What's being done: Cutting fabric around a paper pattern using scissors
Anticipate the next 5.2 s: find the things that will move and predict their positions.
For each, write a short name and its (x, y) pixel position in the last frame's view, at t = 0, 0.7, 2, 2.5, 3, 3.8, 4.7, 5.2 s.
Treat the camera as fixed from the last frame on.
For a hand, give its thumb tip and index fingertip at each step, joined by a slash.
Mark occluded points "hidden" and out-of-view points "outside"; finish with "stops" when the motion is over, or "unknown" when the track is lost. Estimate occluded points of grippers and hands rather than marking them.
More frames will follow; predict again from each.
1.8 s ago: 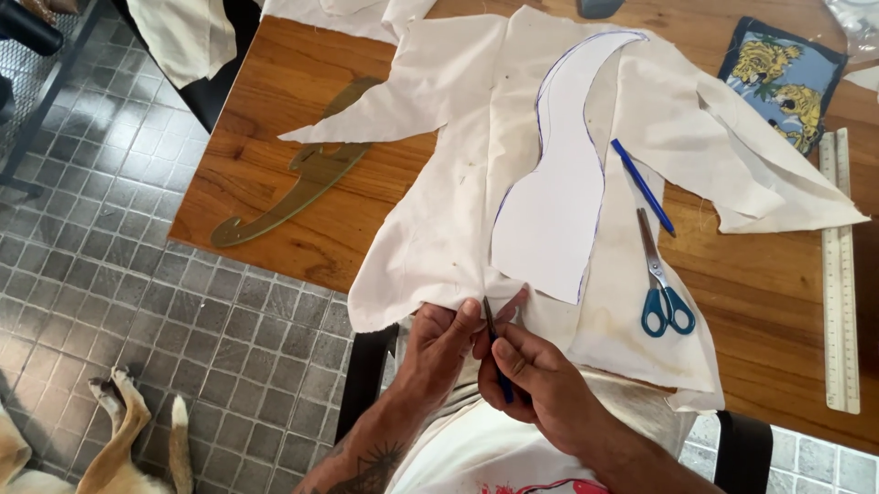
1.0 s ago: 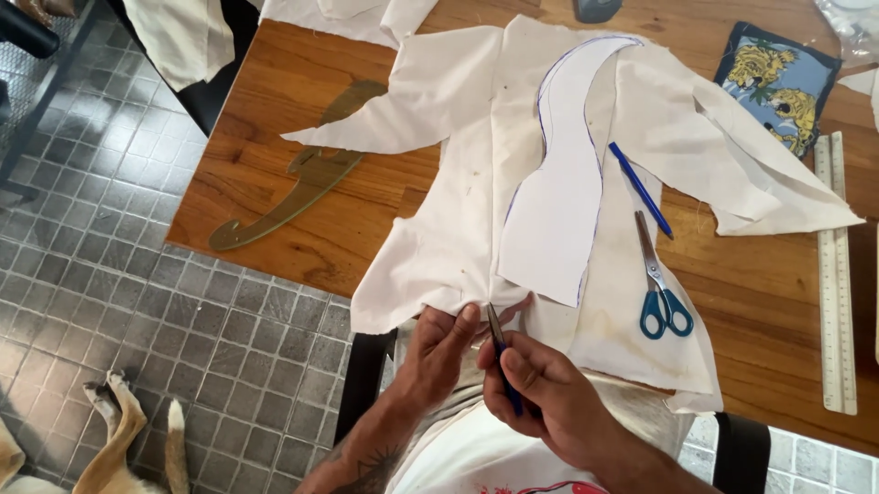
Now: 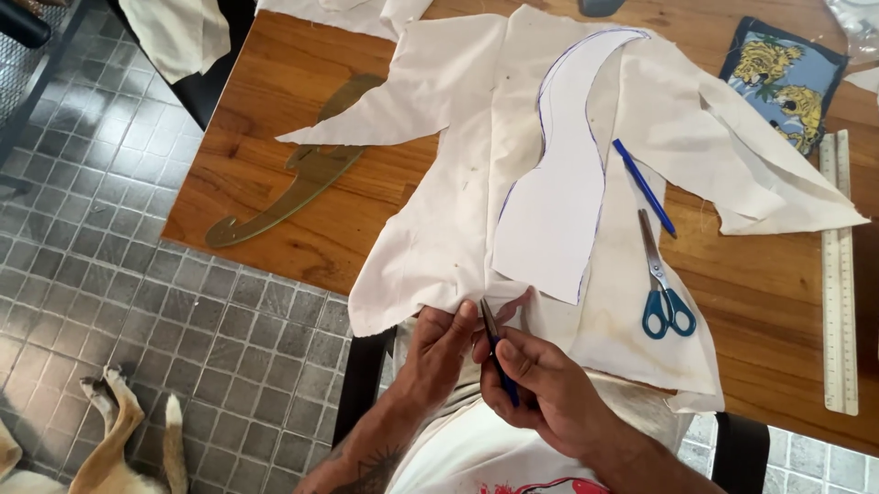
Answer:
white fabric garment: (494, 192) (493, 194) (496, 195) (499, 194) (501, 193) (499, 191) (499, 190) (491, 167)
blue-handled thread snips: (497, 353) (498, 351) (500, 343) (501, 339) (507, 339) (501, 340) (531, 278) (555, 283)
curved white paper pattern: (563, 178) (563, 178) (563, 178) (563, 178) (563, 178) (563, 178) (563, 178) (568, 151)
left hand: (476, 300)/(519, 299) (474, 302)/(491, 347) (477, 303)/(477, 350) (481, 308)/(463, 351) (485, 292)/(474, 344) (490, 291)/(475, 348) (482, 293)/(477, 331) (452, 247)/(452, 255)
right hand: (501, 342)/(480, 361) (501, 340)/(480, 357) (498, 336)/(480, 352) (503, 325)/(486, 351) (508, 331)/(484, 350) (500, 340)/(488, 356) (494, 290)/(503, 303) (512, 276)/(509, 266)

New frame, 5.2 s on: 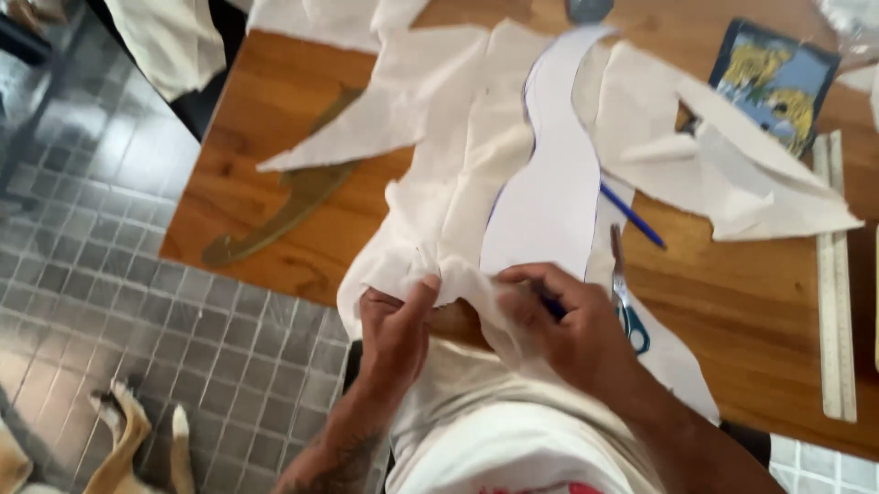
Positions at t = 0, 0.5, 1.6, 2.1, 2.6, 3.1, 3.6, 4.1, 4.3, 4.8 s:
white fabric garment: (481, 185) (509, 139) (532, 148) (526, 164) (529, 161) (526, 164) (526, 168) (522, 175) (522, 174) (526, 169)
blue-handled thread snips: (547, 299) (563, 252) (560, 312) (546, 309) (548, 306) (550, 311) (555, 316) (572, 312) (573, 312) (554, 314)
curved white paper pattern: (558, 167) (571, 132) (593, 137) stops
left hand: (443, 266)/(443, 274) (483, 159)/(474, 141) (550, 268)/(545, 281) (531, 284)/(524, 301) (530, 284)/(526, 299) (526, 286)/(518, 303) (525, 292)/(516, 309) (539, 298)/(520, 311) (538, 298)/(519, 314) (535, 278)/(525, 288)
right hand: (503, 294)/(502, 283) (556, 248)/(560, 238) (561, 327)/(545, 300) (540, 322)/(532, 323) (540, 317)/(532, 321) (543, 310)/(536, 323) (553, 311)/(537, 323) (574, 306)/(550, 318) (578, 305)/(551, 318) (554, 321)/(539, 324)

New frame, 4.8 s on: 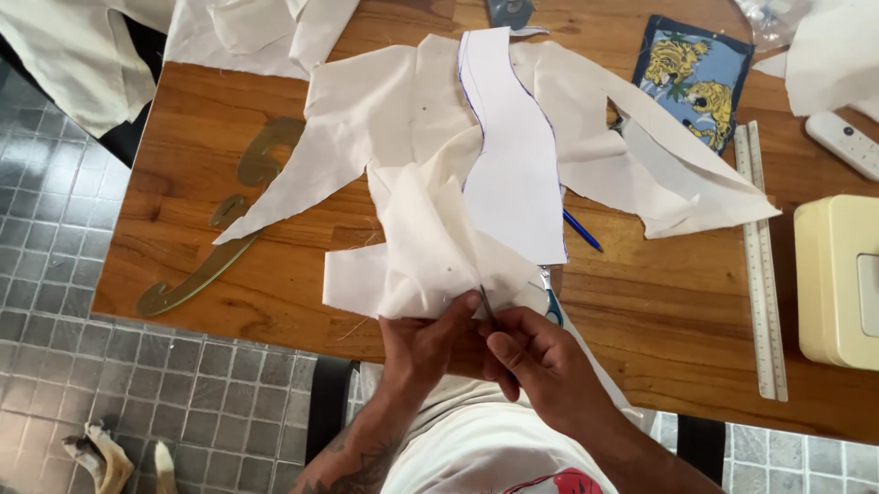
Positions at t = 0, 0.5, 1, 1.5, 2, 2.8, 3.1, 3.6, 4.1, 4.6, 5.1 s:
white fabric garment: (453, 187) (456, 188) (455, 188) (455, 189) (455, 195) (455, 204) stops
blue-handled thread snips: (494, 329) (493, 331) (493, 332) (537, 296) (539, 296) (502, 361) (500, 360) (499, 354) stops
left hand: (473, 295)/(466, 305) (479, 301)/(474, 320) (477, 301)/(467, 316) (482, 287)/(460, 252) (460, 286)/(436, 253) (492, 316)/(492, 358) (480, 315)/(476, 329) (482, 314)/(474, 343) (485, 317)/(485, 338) stops
right hand: (493, 338)/(483, 339) (490, 332)/(477, 334) (488, 329)/(477, 335) (499, 298)/(512, 264) (501, 281)/(496, 291) (494, 362)/(482, 364) (496, 349)/(481, 367) (492, 344)/(480, 359) (490, 345)/(494, 371) stops

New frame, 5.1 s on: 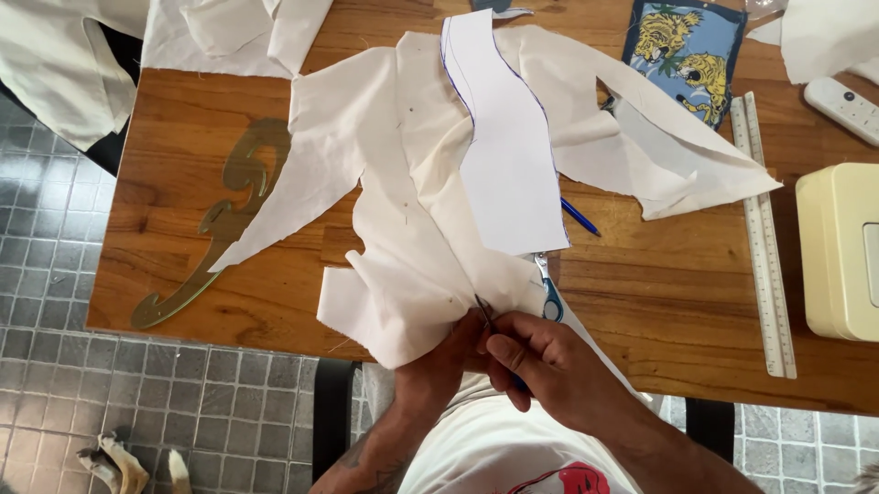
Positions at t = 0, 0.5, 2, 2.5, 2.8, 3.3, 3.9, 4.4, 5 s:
left hand: (487, 310)/(486, 331) (479, 306)/(473, 303) (480, 302)/(492, 329) (470, 306)/(465, 332) (475, 306)/(473, 332) (477, 310)/(466, 336) (479, 309)/(483, 348) (481, 309)/(469, 349) (482, 309)/(471, 343)
right hand: (490, 342)/(489, 365) (513, 335)/(492, 359) (506, 350)/(468, 357) (490, 341)/(473, 351) (493, 339)/(476, 349) stops

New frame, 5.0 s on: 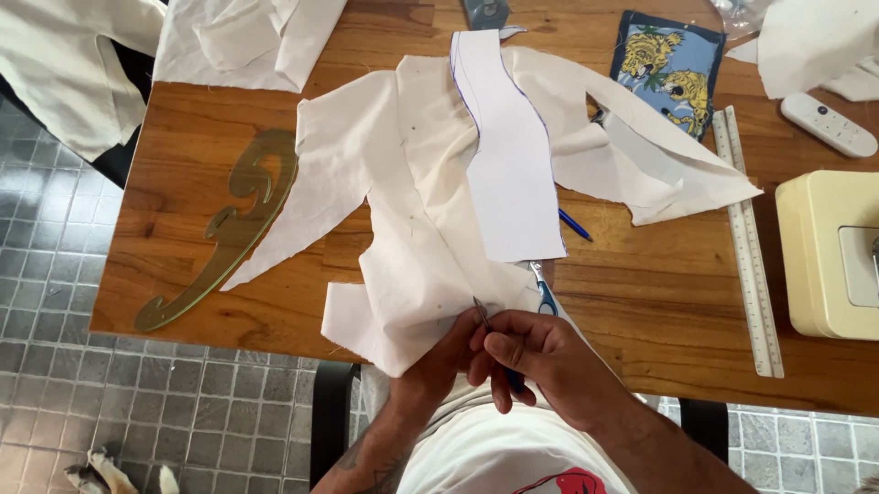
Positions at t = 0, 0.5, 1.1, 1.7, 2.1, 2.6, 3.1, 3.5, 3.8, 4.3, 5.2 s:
blue-handled thread snips: (497, 347) (530, 316) (521, 258) (554, 261) (516, 339) (514, 335) (512, 340) (509, 339) stops
left hand: (480, 311)/(469, 343) (478, 310)/(465, 295) (454, 237)/(466, 246) (497, 281)/(487, 248) (494, 290)/(492, 335) (495, 289)/(486, 340) (496, 298)/(493, 349) (497, 294)/(494, 345) (498, 297)/(499, 358) (497, 298)/(499, 348) (493, 296)/(487, 338)
right hand: (488, 339)/(478, 349) (514, 334)/(499, 330) (489, 253)/(496, 274) (560, 274)/(525, 266) (512, 335)/(494, 341) (513, 331)/(494, 341) (506, 334)/(493, 345) stops

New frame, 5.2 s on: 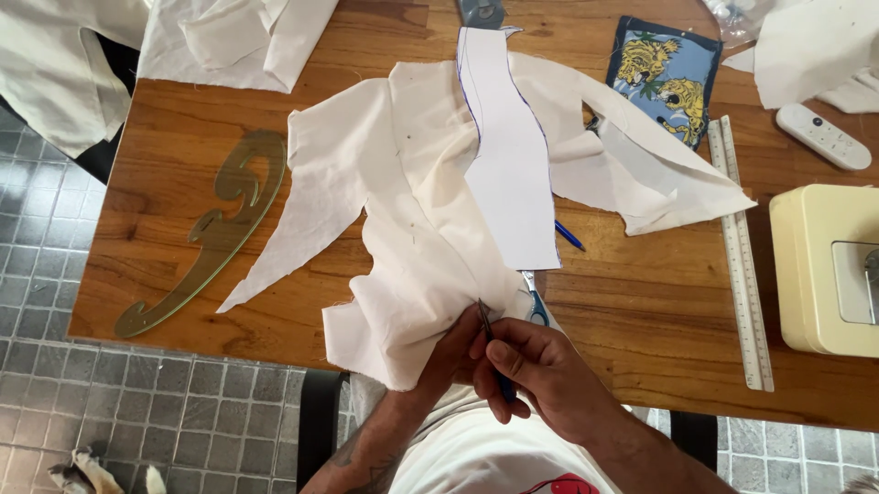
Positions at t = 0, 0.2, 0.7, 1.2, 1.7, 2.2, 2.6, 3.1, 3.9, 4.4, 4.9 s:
white fabric garment: (450, 214) (451, 213) (450, 217) (437, 226) (442, 224) (445, 219) (452, 208) (451, 214) (452, 237) (451, 228) (444, 226)
blue-handled thread snips: (496, 353) (497, 352) (528, 312) (515, 270) (516, 268) (524, 264) (527, 266) (529, 272) (540, 291) (517, 411) (496, 377)
left hand: (485, 309)/(478, 352) (487, 310)/(486, 363) (453, 308)/(462, 278) (444, 336)/(464, 282) (440, 312)/(447, 271) (407, 326)/(462, 327) (458, 358)/(441, 360) (478, 312)/(469, 313) (456, 327)/(458, 326) (460, 335)/(459, 332) (455, 343)/(455, 338)
right hand: (491, 344)/(478, 359) (491, 345)/(479, 360) (510, 333)/(503, 332) (481, 282)/(497, 297) (483, 281)/(490, 294) (494, 272)/(498, 284) (496, 280)/(501, 276) (494, 286)/(503, 277) (543, 294)/(509, 290) (511, 401)/(484, 401) (492, 364)/(474, 383)

